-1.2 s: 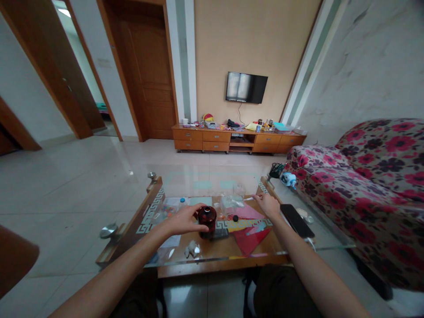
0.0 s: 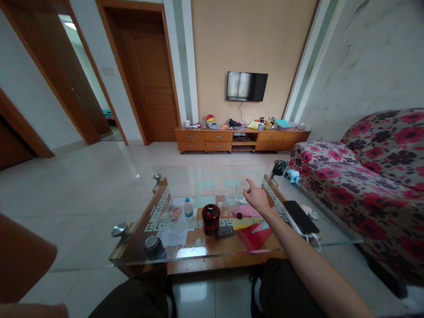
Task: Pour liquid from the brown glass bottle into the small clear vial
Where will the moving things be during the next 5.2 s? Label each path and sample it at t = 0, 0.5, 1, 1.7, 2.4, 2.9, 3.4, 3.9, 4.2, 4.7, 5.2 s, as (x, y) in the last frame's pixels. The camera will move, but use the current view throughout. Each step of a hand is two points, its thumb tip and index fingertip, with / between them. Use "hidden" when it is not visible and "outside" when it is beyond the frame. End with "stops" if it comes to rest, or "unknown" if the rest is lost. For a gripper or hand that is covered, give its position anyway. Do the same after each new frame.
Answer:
brown glass bottle: (211, 219) (211, 219) (211, 219) (211, 217) (207, 215) (195, 203) (188, 201) (188, 199) (190, 200) stops
small clear vial: (230, 202) (230, 202) (230, 202) (228, 201) (229, 202) (220, 206) (215, 208) (208, 210) stops
right hand: (247, 190)/(249, 179) (241, 192)/(241, 181) (232, 198)/(232, 189) (231, 207)/(229, 189) (230, 207)/(228, 192) (226, 213)/(219, 195) (217, 216)/(214, 197) (210, 220)/(209, 201) (207, 220)/(207, 201) stops

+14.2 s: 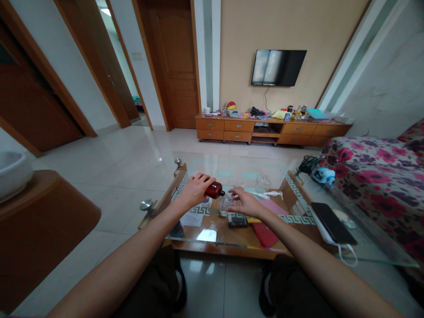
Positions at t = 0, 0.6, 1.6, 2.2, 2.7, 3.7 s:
small clear vial: (225, 204) (226, 204) (226, 205) (225, 204) (226, 204) (236, 201)
left hand: (205, 194)/(217, 181) (205, 194)/(217, 181) (205, 193)/(217, 181) (205, 194)/(217, 181) (205, 197)/(216, 183) (212, 198)/(208, 182)
right hand: (228, 210)/(228, 192) (229, 211)/(229, 192) (228, 211)/(228, 193) (229, 211)/(229, 193) (230, 212)/(229, 193) (240, 209)/(238, 192)

